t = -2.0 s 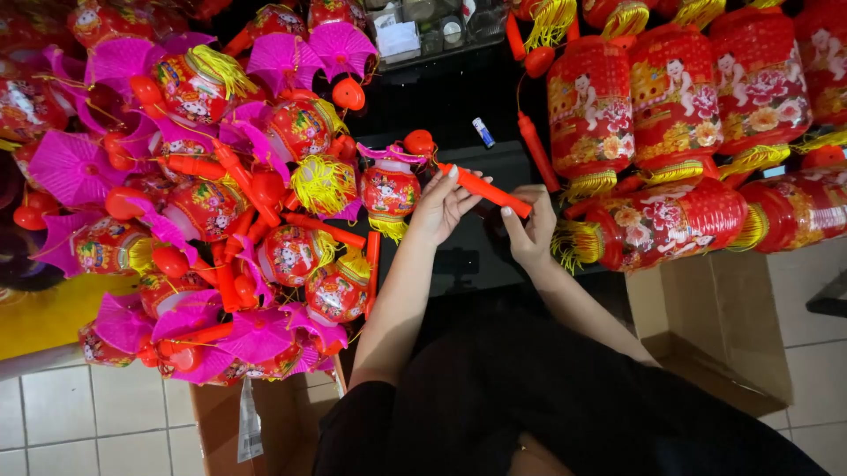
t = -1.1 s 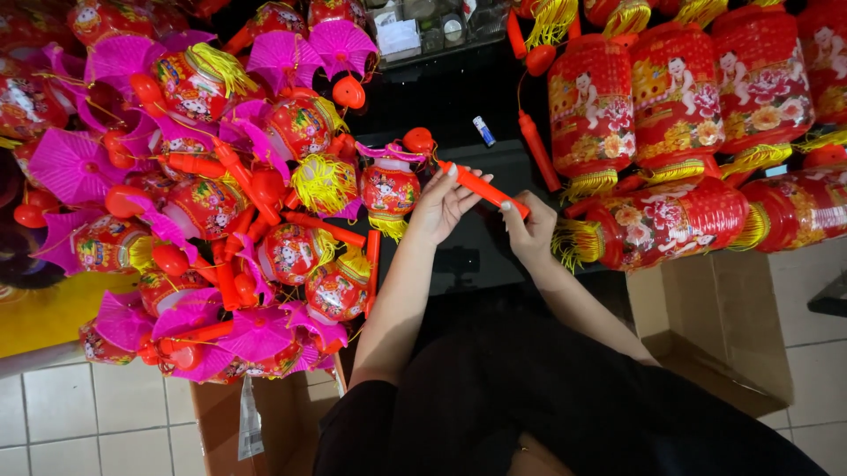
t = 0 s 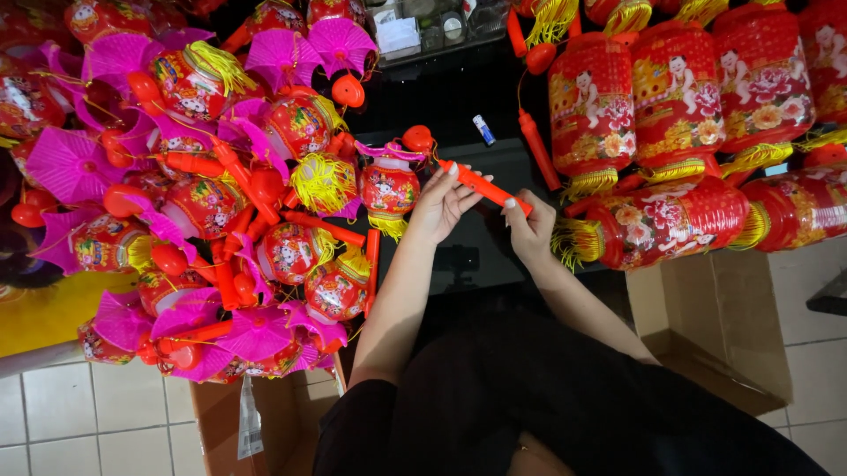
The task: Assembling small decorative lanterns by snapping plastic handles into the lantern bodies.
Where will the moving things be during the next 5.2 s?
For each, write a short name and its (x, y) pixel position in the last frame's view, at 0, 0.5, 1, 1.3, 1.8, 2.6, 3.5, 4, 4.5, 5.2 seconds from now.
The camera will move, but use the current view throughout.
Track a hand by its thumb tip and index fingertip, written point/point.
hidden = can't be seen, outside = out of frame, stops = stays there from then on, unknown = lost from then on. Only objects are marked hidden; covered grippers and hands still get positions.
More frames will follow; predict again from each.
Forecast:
red plastic handle tube: (492, 192) (492, 191) (499, 182) (480, 178) (454, 180) (462, 183) (474, 186) (472, 182) (486, 180) (476, 191)
blue and white battery: (483, 130) (483, 130) (483, 130) (483, 130) (483, 130) (493, 152) (490, 147) hidden hidden hidden
left hand: (455, 169)/(468, 165) (455, 167)/(466, 166) (447, 165)/(458, 169) (469, 176)/(464, 168) (448, 165)/(450, 165) (459, 170)/(460, 170) (475, 177)/(470, 174) (453, 168)/(470, 171) (446, 162)/(454, 152) (453, 166)/(458, 151)
right hand: (507, 199)/(505, 215) (501, 201)/(508, 202) (516, 196)/(511, 200) (491, 198)/(497, 186) (478, 149)/(491, 126) (495, 136)/(493, 126) (496, 145)/(494, 138) (483, 162)/(475, 155) (489, 169)/(482, 148) (468, 192)/(471, 176)

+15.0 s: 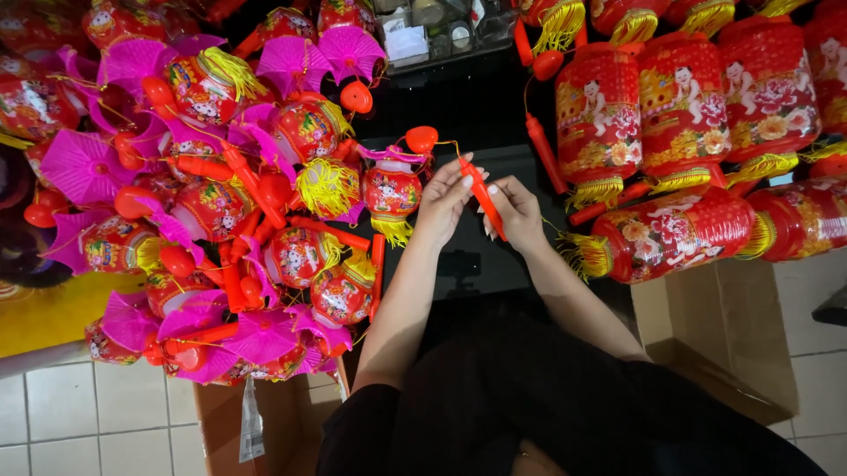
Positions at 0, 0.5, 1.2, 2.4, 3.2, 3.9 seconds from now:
small round red lantern with pink canopy and yellow tassel: (392, 189) (392, 189) (392, 189) (399, 183) (459, 206) (489, 256)
red plastic handle tube: (488, 205) (485, 205) (488, 205) (501, 215) (521, 231) (566, 203)
left hand: (472, 180)/(469, 157) (473, 182)/(471, 168) (472, 183)/(474, 162) (479, 204)/(488, 173) (463, 228)/(429, 178) (481, 273)/(484, 207)
right hand: (494, 190)/(485, 195) (491, 190)/(482, 195) (494, 189)/(483, 196) (498, 195)/(485, 200) (529, 230)/(508, 223) (580, 209)/(548, 200)

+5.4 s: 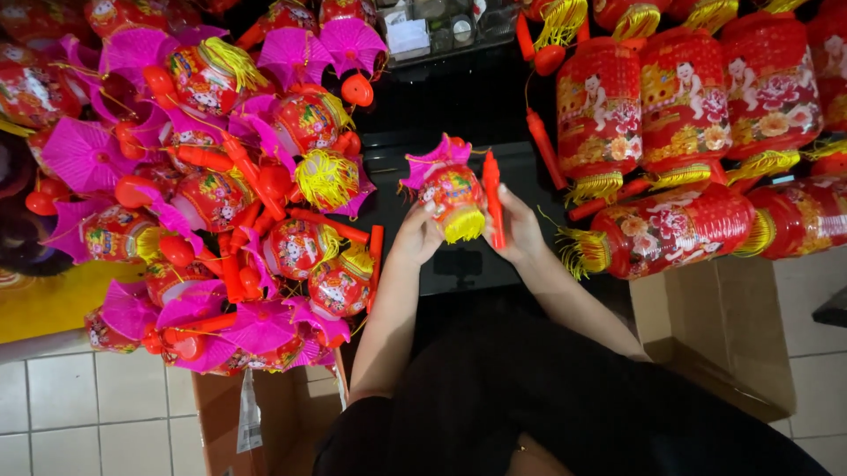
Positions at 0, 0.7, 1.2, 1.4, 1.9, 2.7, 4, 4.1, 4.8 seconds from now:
small round red lantern with pink canopy and yellow tassel: (451, 194) (456, 229) (462, 244) (460, 246) (464, 243) (404, 207) stops
red plastic handle tube: (495, 206) (529, 224) (522, 234) (496, 212) (516, 213) (509, 192) (490, 196) stops
left hand: (438, 203)/(450, 188) (422, 225)/(464, 218) (466, 286)/(447, 216) (449, 249)/(459, 233) (476, 281)/(460, 228) (519, 240)/(506, 220) (465, 171)/(471, 158) (465, 172)/(471, 161) (472, 179)/(478, 164)
right hand: (498, 188)/(481, 186) (539, 193)/(509, 194) (509, 251)/(507, 222) (541, 294)/(510, 249) (504, 230)/(504, 209) (506, 203)/(508, 174) (491, 206)/(489, 204) (492, 207)/(493, 202) (498, 204)/(499, 205)

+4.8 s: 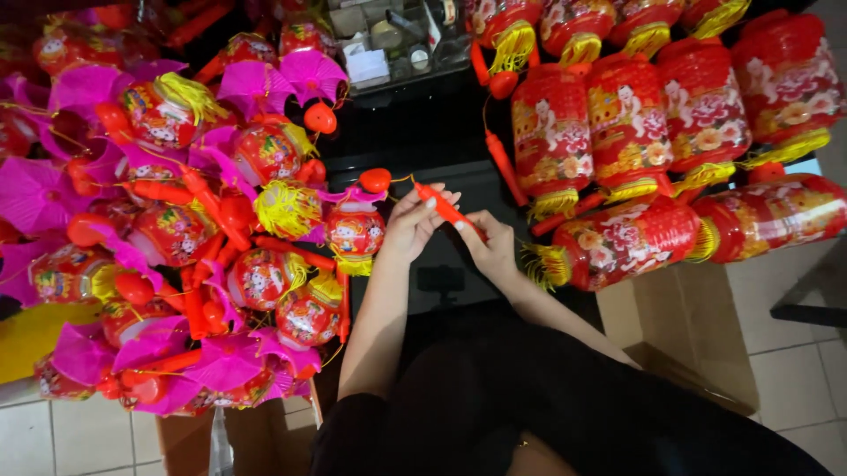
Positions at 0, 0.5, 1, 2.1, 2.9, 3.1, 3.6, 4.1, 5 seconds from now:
red plastic handle tube: (453, 217) (461, 219) (458, 223) (416, 213) (439, 196) (440, 194) (457, 169) (453, 170) (452, 221)
blue and white battery: hidden hidden hidden hidden (423, 211) (423, 204) (443, 180) (436, 187) (437, 169)
left hand: (434, 201)/(440, 186) (434, 204)/(438, 188) (425, 189)/(434, 185) (413, 176)/(426, 181) (408, 177)/(428, 178) (408, 178)/(428, 176) (419, 173)/(428, 171) (421, 178)/(419, 175) (414, 179)/(422, 173)
right hand: (461, 224)/(462, 224) (468, 222)/(467, 212) (451, 236)/(463, 218) (407, 224)/(412, 210) (424, 209)/(432, 195) (426, 212)/(436, 198) (445, 182)/(451, 179) (434, 182)/(442, 186) (440, 221)/(443, 209)

